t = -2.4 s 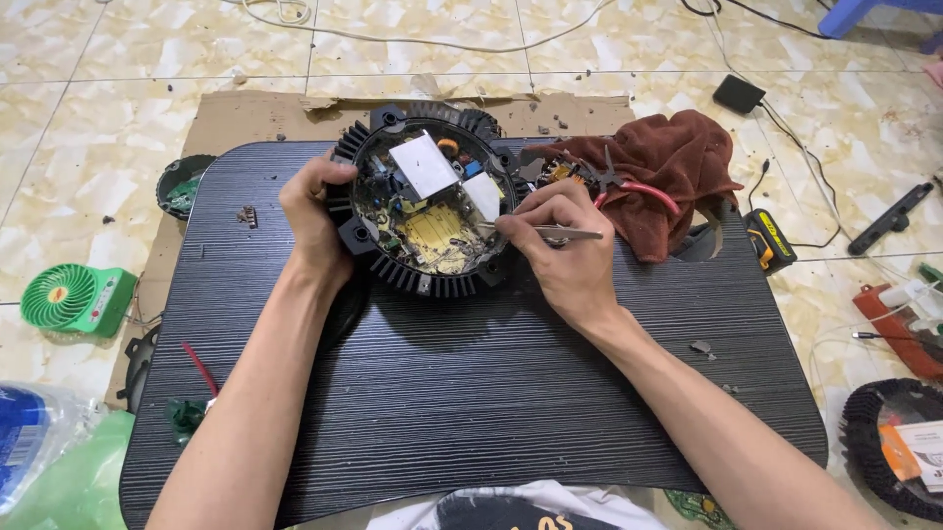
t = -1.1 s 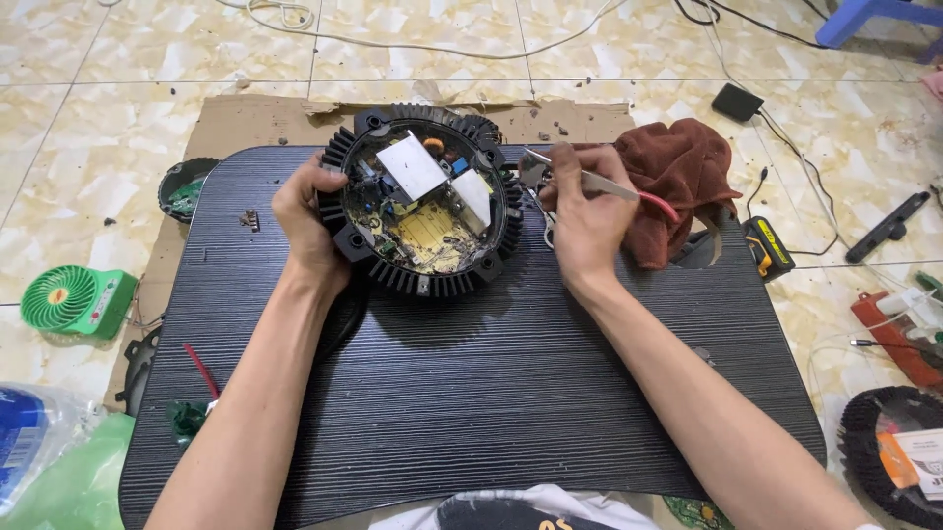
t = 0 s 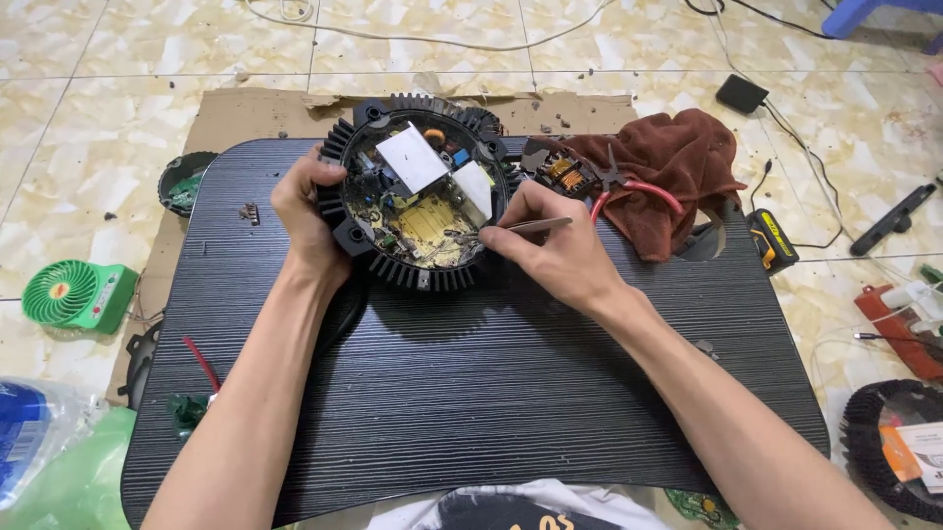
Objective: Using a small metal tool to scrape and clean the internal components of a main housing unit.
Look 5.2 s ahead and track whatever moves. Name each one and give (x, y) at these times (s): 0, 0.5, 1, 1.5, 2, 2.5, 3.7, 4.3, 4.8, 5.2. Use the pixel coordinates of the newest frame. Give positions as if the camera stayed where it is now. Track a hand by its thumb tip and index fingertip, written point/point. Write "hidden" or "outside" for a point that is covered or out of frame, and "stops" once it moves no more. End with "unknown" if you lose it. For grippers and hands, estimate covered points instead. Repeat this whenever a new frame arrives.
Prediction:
metal tweezers: (522, 228) (546, 215) (512, 216) (514, 218) (516, 215) (512, 224) (526, 203) (524, 207) (504, 147) (514, 182)
left hand: (329, 172)/(345, 154) (329, 169)/(341, 156) (331, 164)/(346, 166) (333, 151)/(344, 166) (335, 147)/(344, 164) (342, 146)/(354, 171) (356, 168)/(358, 172) stops
right hand: (482, 238)/(499, 234) (501, 215)/(511, 220) (473, 212)/(496, 212) (476, 210)/(489, 203) (483, 207)/(482, 200) (478, 216)/(475, 202) (488, 208)/(491, 195) (481, 209)/(489, 196) (476, 170)/(506, 142) (480, 190)/(512, 171)

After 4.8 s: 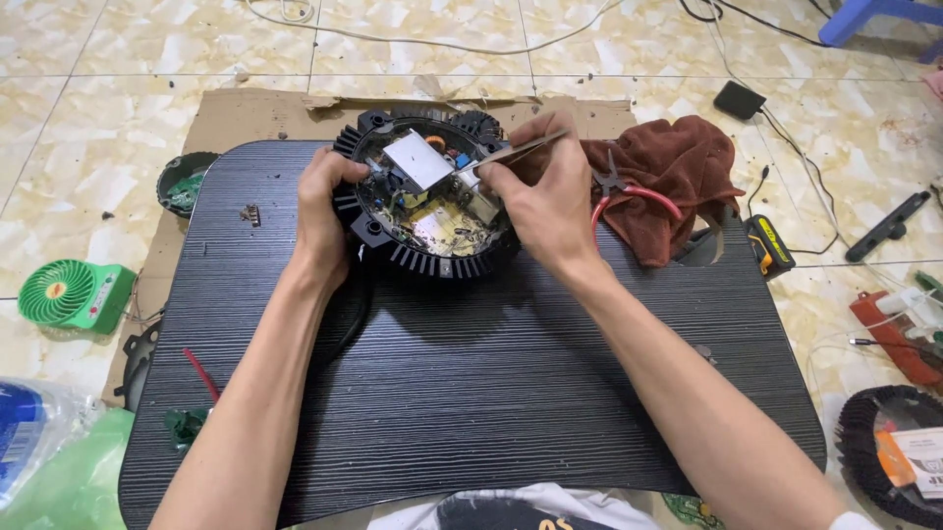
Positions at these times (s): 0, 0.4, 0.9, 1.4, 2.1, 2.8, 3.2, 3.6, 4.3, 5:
metal tweezers: (511, 150) (521, 185) (510, 196) (481, 142) (525, 216) (520, 171) (488, 132) (501, 134) (529, 217) (523, 218)
right hand: (483, 172)/(513, 145) (487, 192)/(519, 174) (477, 194)/(505, 184) (470, 167)/(480, 134) (483, 210)/(515, 213) (487, 179)/(521, 157) (470, 157)/(477, 126) (480, 158)/(494, 132) (483, 208)/(517, 214) (482, 209)/(515, 218)

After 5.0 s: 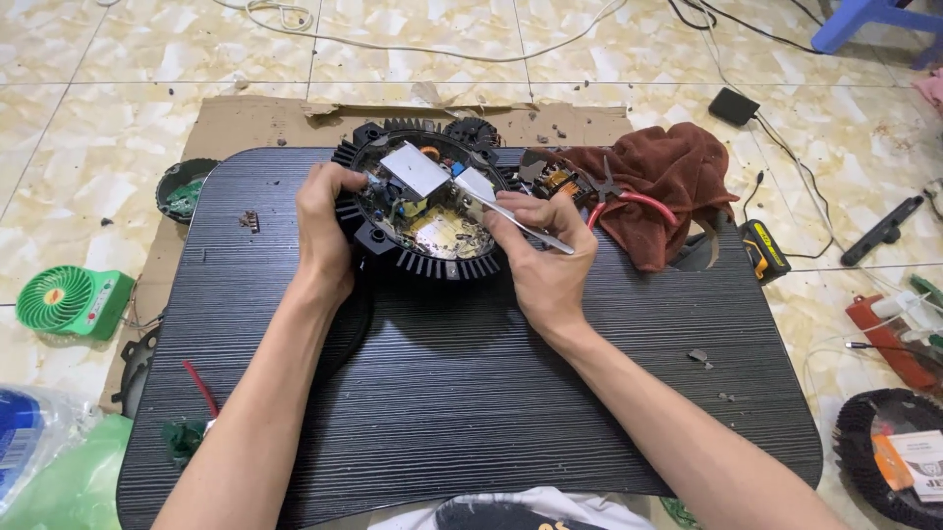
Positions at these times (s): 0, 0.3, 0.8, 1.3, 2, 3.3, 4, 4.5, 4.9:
metal tweezers: (520, 222) (528, 206) (531, 171) (531, 211) (535, 197) (536, 212) (531, 176) (524, 173) (539, 206)
left hand: (362, 173)/(359, 187) (372, 178)/(374, 192) (373, 182)/(375, 192) (371, 182)/(372, 194) (370, 185)/(373, 196) (370, 168)/(364, 147) (356, 185)/(373, 161) (358, 185)/(377, 169) (357, 182)/(374, 170)
right hand: (479, 213)/(512, 222) (485, 199)/(514, 202) (486, 183)/(514, 168) (494, 206)/(520, 208) (492, 199)/(515, 194) (494, 208)/(524, 207) (489, 187)/(515, 170) (495, 182)/(520, 158) (496, 213)/(519, 201)

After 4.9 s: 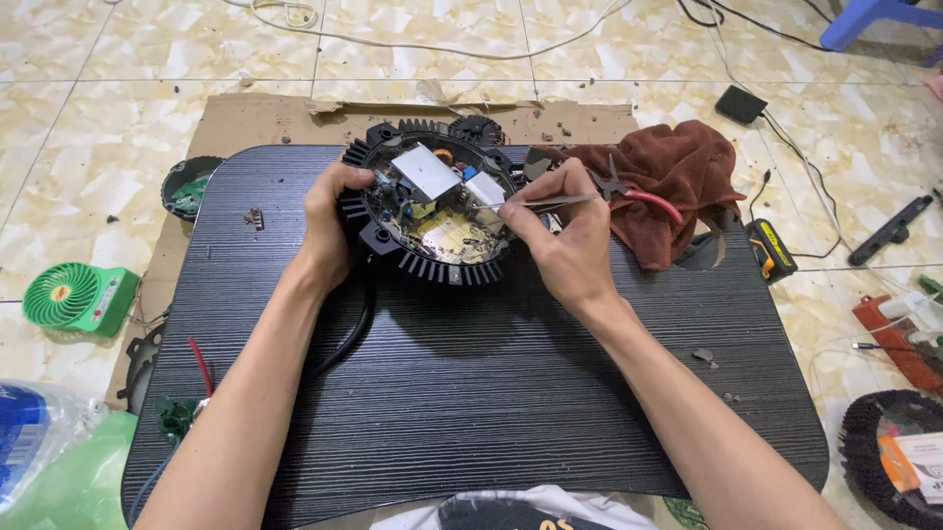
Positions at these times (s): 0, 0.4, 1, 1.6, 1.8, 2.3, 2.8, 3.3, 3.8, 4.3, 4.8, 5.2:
metal tweezers: (542, 203) (538, 189) (535, 181) (492, 134) (516, 157) (537, 232) (535, 234) (538, 188) (542, 149) (530, 150) (511, 154) (496, 144)
left hand: (360, 179)/(377, 167) (360, 179)/(378, 170) (361, 177)/(377, 175) (364, 169)/(366, 185) (362, 180)/(377, 174) stops
right hand: (499, 210)/(522, 197) (503, 202)/(526, 188) (498, 188)/(519, 181) (475, 167)/(477, 143) (490, 182)/(502, 170) (495, 225)/(518, 225) (496, 225)/(516, 231) (492, 194)/(507, 191) (494, 160)/(521, 152) (492, 173)/(502, 173) (479, 166)/(482, 169) (469, 160)/(475, 147)

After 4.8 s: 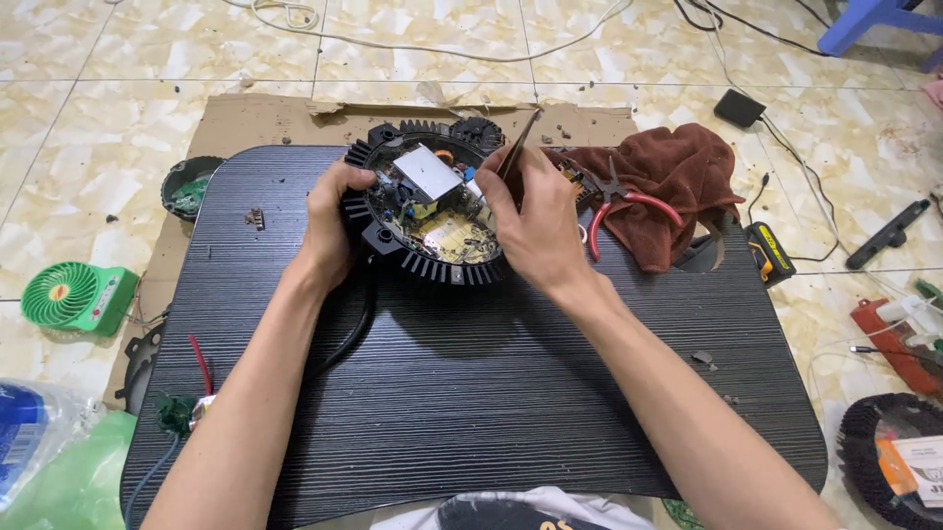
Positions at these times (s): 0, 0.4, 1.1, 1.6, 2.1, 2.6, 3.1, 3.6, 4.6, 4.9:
metal tweezers: (511, 155) (496, 144) (517, 155) (535, 221) (531, 194) (489, 134) (533, 202) (469, 127) (573, 158) (574, 153)
left hand: (361, 180)/(375, 175) (365, 182)/(379, 177) (359, 177)/(371, 175) (359, 176)/(372, 177) (360, 176)/(372, 176) (364, 172)/(363, 186) (362, 182)/(373, 181) (361, 181)/(372, 180) (370, 173)/(383, 164) (387, 179)/(390, 117)
right hand: (479, 166)/(483, 169) (470, 160)/(475, 147) (471, 177)/(482, 166) (488, 217)/(502, 206) (486, 198)/(497, 191) (467, 167)/(473, 137) (487, 200)/(507, 201) (466, 167)/(457, 145) (567, 138)/(535, 154) (556, 137)/(531, 146)

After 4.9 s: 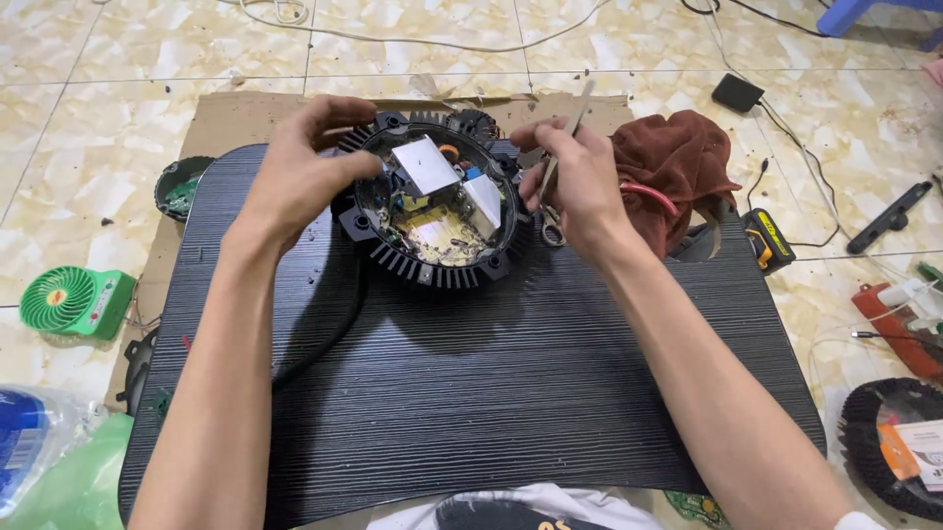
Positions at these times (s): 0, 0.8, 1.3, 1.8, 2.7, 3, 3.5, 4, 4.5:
metal tweezers: (564, 144) (543, 156) (541, 157) (539, 161) (538, 168) (535, 168) (538, 168) (547, 162) (590, 185)
left hand: (374, 175)/(377, 112) (457, 212)/(455, 205) (459, 206)/(457, 206) (460, 208)/(456, 204) (465, 212)/(464, 206) (469, 213)/(468, 207) (463, 211)/(465, 208) (274, 111)/(279, 94) (346, 124)/(363, 148)
right hand: (546, 129)/(521, 138) (523, 168)/(500, 161) (522, 170)/(500, 165) (517, 170)/(501, 166) (511, 171)/(503, 169) (507, 169)/(505, 169) (513, 162)/(505, 169) (530, 163)/(509, 179) (611, 149)/(545, 167)

